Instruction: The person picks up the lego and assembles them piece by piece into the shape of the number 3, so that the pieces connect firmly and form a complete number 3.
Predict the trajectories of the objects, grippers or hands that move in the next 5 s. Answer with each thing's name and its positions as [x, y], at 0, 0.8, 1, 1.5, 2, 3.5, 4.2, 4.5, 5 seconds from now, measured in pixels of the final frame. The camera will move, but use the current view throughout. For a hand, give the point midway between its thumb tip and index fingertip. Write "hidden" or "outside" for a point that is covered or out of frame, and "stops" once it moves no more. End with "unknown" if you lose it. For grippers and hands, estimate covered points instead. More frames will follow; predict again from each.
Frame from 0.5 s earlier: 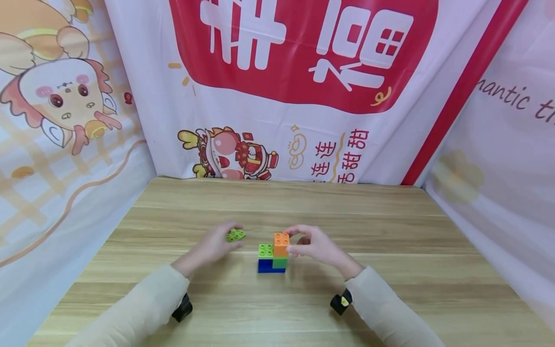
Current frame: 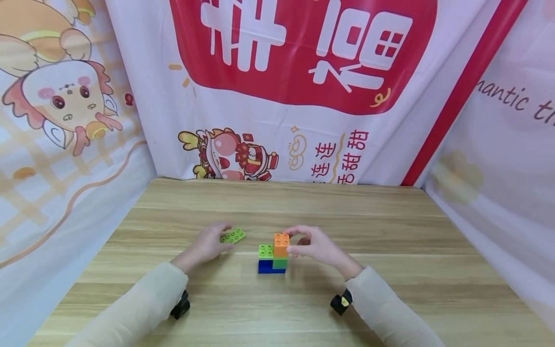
flat lime green lego plate: [233, 236] [233, 237] [233, 237] [238, 231] [243, 230] [266, 233] [273, 237] stops
left hand: [230, 234] [227, 236] [227, 235] [231, 231] [236, 230] [259, 233] [269, 239] stops

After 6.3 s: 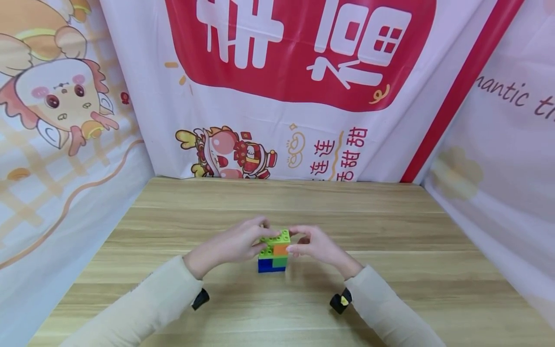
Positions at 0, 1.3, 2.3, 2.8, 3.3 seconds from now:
flat lime green lego plate: [275, 237] [274, 237] [274, 232] [271, 218] [271, 213]
blue, green and orange lego stack: [274, 256] [274, 256] [274, 254] [273, 246] [273, 240]
left hand: [271, 242] [259, 241] [258, 250] [256, 239] [254, 239]
right hand: [280, 239] [280, 240] [280, 235] [278, 225] [275, 222]

